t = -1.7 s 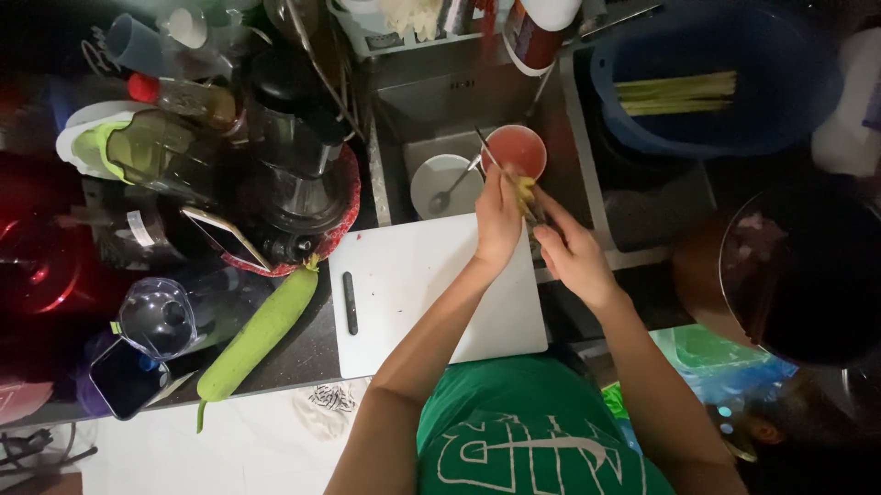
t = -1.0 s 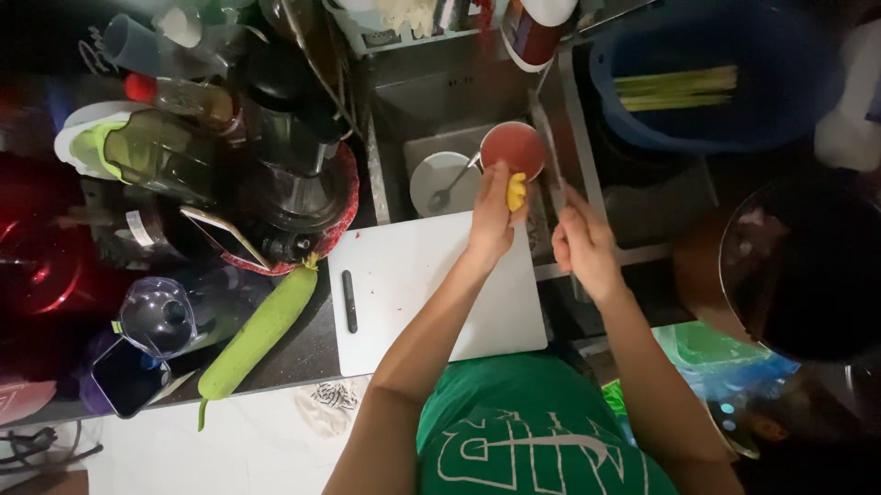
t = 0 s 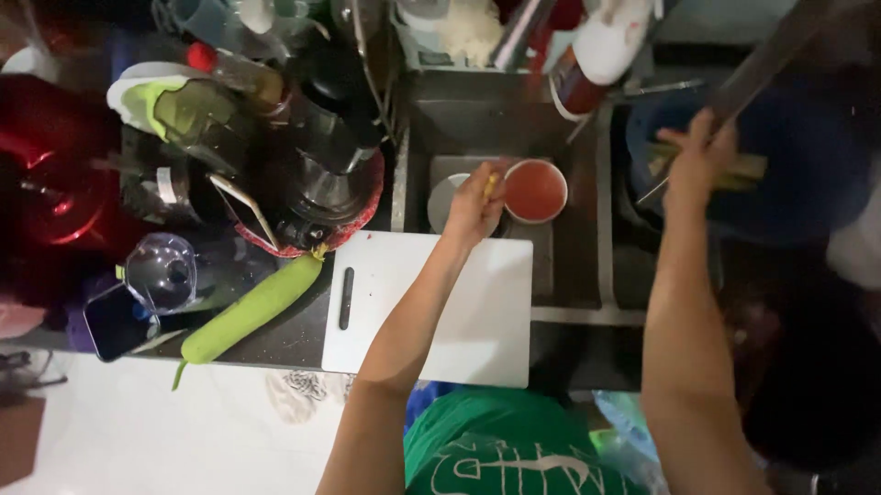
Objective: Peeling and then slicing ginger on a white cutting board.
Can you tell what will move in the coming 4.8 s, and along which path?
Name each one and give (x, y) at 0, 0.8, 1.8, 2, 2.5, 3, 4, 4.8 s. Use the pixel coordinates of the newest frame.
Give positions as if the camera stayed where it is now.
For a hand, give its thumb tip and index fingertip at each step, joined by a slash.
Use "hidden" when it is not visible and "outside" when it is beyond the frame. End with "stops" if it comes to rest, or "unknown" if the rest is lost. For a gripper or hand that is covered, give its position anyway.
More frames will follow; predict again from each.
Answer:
kitchen knife: (736, 94) (556, 145) (455, 131) (455, 128) (488, 129) (686, 90) (556, 198) (481, 316)
piece of yellow ginger: (491, 183) (478, 117) (450, 158) (456, 156) (459, 146) (473, 101) (432, 279) (470, 320)
left hand: (489, 168)/(504, 167) (456, 94)/(488, 105) (436, 144)/(456, 141) (439, 139)/(456, 144) (443, 132)/(459, 139) (485, 112)/(484, 98) (437, 284)/(431, 268) (469, 331)/(471, 315)
right hand: (704, 114)/(706, 108) (551, 178)/(551, 192) (475, 160)/(471, 148) (476, 160)/(476, 147) (494, 157)/(494, 147) (638, 118)/(631, 110) (539, 204)/(553, 188) (496, 360)/(504, 350)

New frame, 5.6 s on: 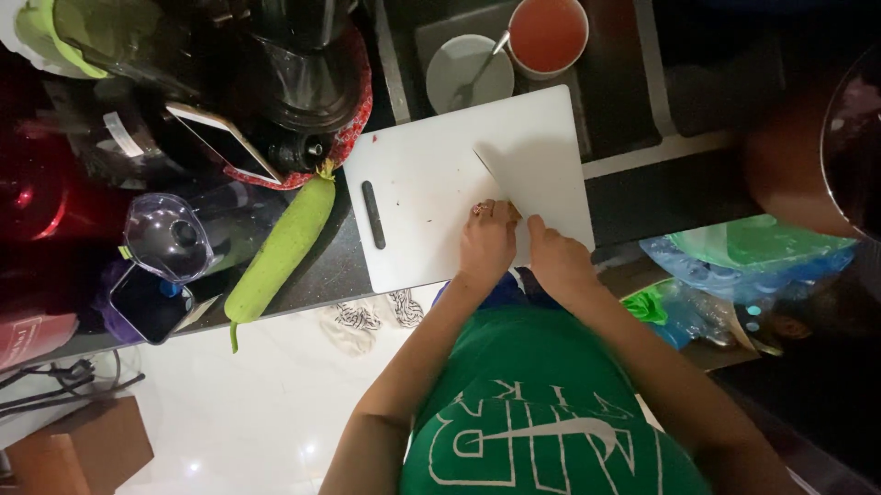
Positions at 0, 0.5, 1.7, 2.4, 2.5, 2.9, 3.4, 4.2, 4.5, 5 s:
kitchen knife: (504, 187) (501, 186) (506, 182) (502, 172) (502, 171) (507, 182) (505, 179) (505, 183) (502, 164) (501, 177)
piece of yellow ginger: (511, 213) (511, 213) (514, 200) (515, 195) stops
right hand: (538, 247)/(541, 233) (533, 251)/(539, 236) (532, 240)/(536, 231) (531, 237)/(531, 224) (526, 231)/(528, 218) (532, 244)/(534, 233) (527, 237)/(532, 227) (530, 244)/(532, 230) (519, 228)/(524, 214) (526, 241)/(529, 228)

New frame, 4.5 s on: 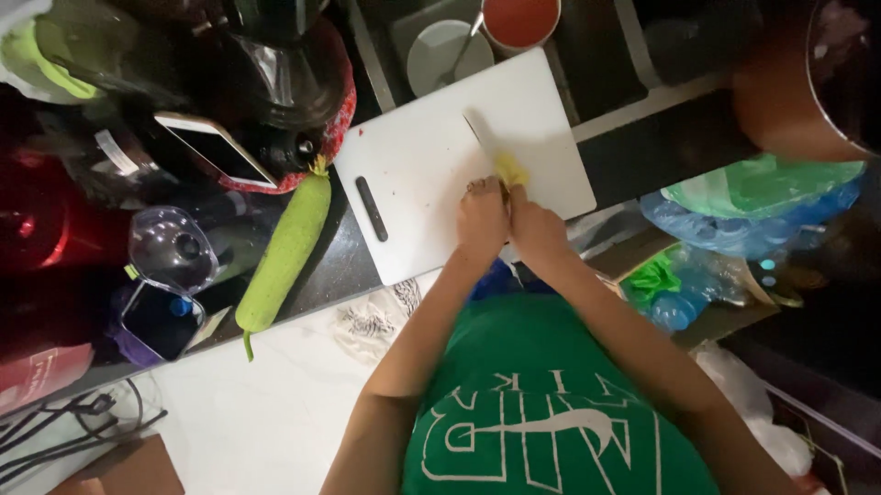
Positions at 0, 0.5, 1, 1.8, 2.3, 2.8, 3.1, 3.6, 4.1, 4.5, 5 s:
kitchen knife: (490, 154) (491, 167) (492, 155) (498, 166) (504, 168) (514, 167) (503, 177) (492, 165) (497, 175) (498, 170) (498, 166)
piece of yellow ginger: (508, 176) (509, 181) (510, 175) (513, 189) (518, 185) (525, 182) (516, 185) (515, 183) stops
left hand: (501, 198)/(495, 194) (497, 199)/(493, 196) (496, 194)/(495, 190) (497, 209)/(497, 200) (503, 206)/(502, 190) (502, 214)/(509, 196) (501, 211)/(502, 207) (499, 211)/(503, 206) (499, 211)/(502, 210) (505, 209)/(507, 206) (501, 212)/(509, 205)
right hand: (515, 217)/(519, 202) (523, 229)/(524, 216) (517, 211)/(520, 199) (523, 219)/(529, 207) (529, 220)/(536, 209) (537, 218)/(543, 207) (529, 232)/(537, 223) (524, 223)/(525, 210) stops

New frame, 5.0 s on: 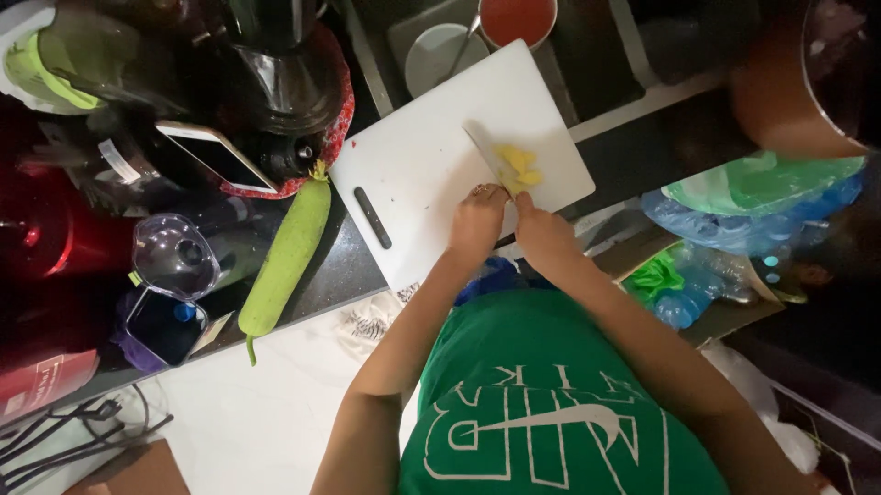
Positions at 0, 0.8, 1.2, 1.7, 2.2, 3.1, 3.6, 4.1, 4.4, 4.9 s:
kitchen knife: (494, 161) (494, 165) (508, 151) (524, 167) (528, 152) (506, 159) (507, 156) (515, 166) (520, 154) (508, 156)
left hand: (498, 207)/(505, 200) (500, 208)/(505, 203) (511, 202)/(504, 193) (497, 192)/(497, 181) (503, 194)/(502, 184) (511, 192)/(508, 176) (511, 191)/(509, 179) (515, 194)/(511, 181) (522, 193)/(519, 180) (513, 195)/(509, 183)
right hand: (525, 221)/(527, 207) (523, 221)/(528, 211) (538, 200)/(546, 181) (542, 203)/(552, 189) (554, 202)/(564, 190) (545, 210)/(549, 203) (542, 210)/(547, 202) (545, 209)/(551, 202) (548, 204)/(554, 198) (539, 210)/(546, 199)

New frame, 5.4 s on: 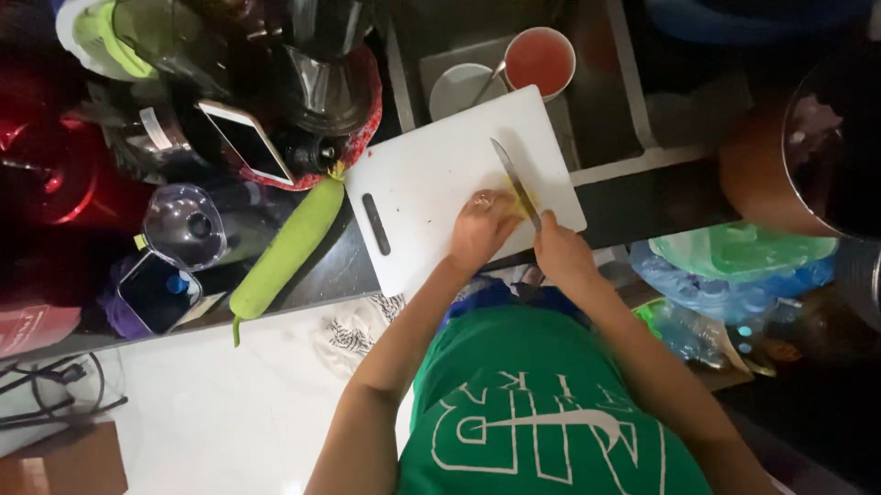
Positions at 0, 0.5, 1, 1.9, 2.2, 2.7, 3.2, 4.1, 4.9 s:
piece of yellow ginger: (520, 202) (523, 199) (528, 192) (529, 197) (530, 192) (535, 185) (536, 181) (532, 185) (533, 187)
left hand: (515, 223)/(510, 208) (510, 218)/(511, 210) (516, 220)/(519, 211) (513, 222)/(517, 213) (508, 225)/(519, 211) (509, 223)/(519, 208) (511, 216)/(516, 207) (498, 227)/(509, 217) (497, 234)/(504, 213)

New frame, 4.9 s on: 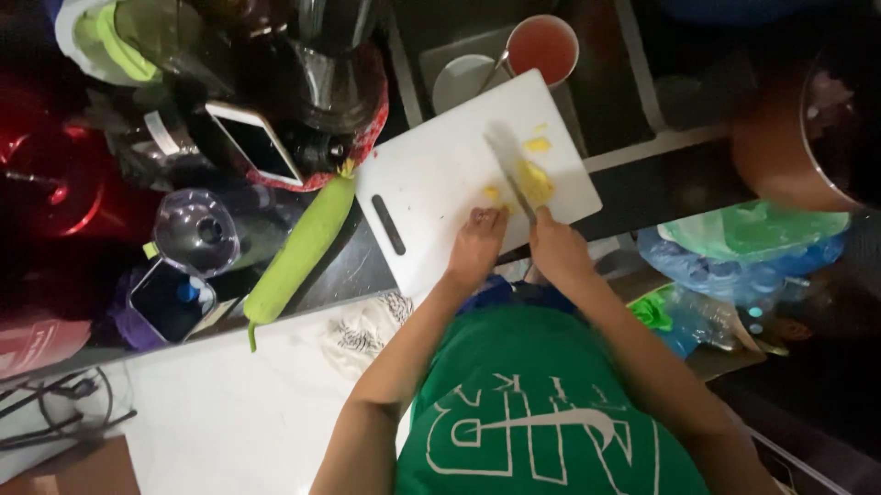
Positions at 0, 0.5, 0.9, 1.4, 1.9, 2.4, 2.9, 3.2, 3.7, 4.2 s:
kitchen knife: (513, 177) (506, 176) (500, 179) (497, 188) (564, 155) (562, 148) (520, 169) (513, 166) (549, 146) (545, 179)
piece of yellow ginger: (530, 184) (527, 189) (525, 185) (524, 193) (519, 199) (531, 183) (522, 197) (524, 190) (522, 192) (524, 200)
left hand: (496, 233)/(501, 212) (501, 229)/(504, 221) (499, 231)/(505, 217) (492, 228)/(498, 211) (491, 208)/(497, 195) (532, 151)/(526, 139) (500, 195)/(508, 187) (501, 195)/(505, 187) (493, 209)/(498, 199) (498, 183)/(500, 169)
right hand: (531, 233)/(540, 225) (529, 233)/(536, 225) (524, 236)/(531, 229) (524, 238)/(529, 232) (582, 201)/(591, 188) (582, 195)/(591, 191) (541, 212)/(550, 200) (538, 210)/(545, 206) (568, 198)/(575, 182) (568, 222)/(577, 222)

